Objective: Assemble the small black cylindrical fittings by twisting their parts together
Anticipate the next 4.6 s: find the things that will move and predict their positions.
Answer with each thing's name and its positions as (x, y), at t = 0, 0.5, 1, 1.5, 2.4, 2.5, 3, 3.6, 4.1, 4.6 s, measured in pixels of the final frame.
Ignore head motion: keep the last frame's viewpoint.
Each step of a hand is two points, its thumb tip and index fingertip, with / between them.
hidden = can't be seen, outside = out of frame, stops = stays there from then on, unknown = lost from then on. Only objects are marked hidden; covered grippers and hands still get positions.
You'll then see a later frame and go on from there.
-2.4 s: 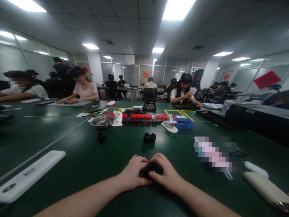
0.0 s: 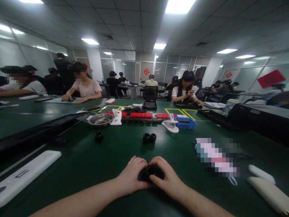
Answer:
right hand: (152, 176)/(150, 167) (154, 176)/(149, 167) (153, 178)/(148, 166) (154, 176)/(149, 167) (154, 178)/(151, 167) (156, 181)/(148, 168) (153, 177)/(149, 168) (155, 181)/(147, 167) (154, 179)/(149, 168) (153, 178)/(149, 167)

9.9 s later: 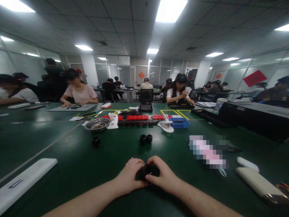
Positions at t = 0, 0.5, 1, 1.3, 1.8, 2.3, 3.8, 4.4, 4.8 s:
right hand: (150, 178)/(147, 166) (149, 175)/(149, 163) (149, 175)/(148, 164) (150, 174)/(146, 162) (151, 177)/(147, 159) (149, 174)/(147, 161) (149, 177)/(148, 165) (148, 180)/(147, 165) (149, 179)/(146, 161)

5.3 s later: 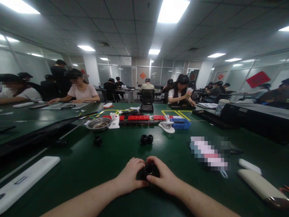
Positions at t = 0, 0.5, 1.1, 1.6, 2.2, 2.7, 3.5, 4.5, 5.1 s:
right hand: (149, 178)/(147, 161) (149, 176)/(148, 161) (149, 174)/(149, 164) (149, 177)/(149, 165) (151, 177)/(147, 167) (150, 178)/(147, 166) (149, 177)/(148, 164) (149, 175)/(148, 162) (150, 174)/(148, 165)

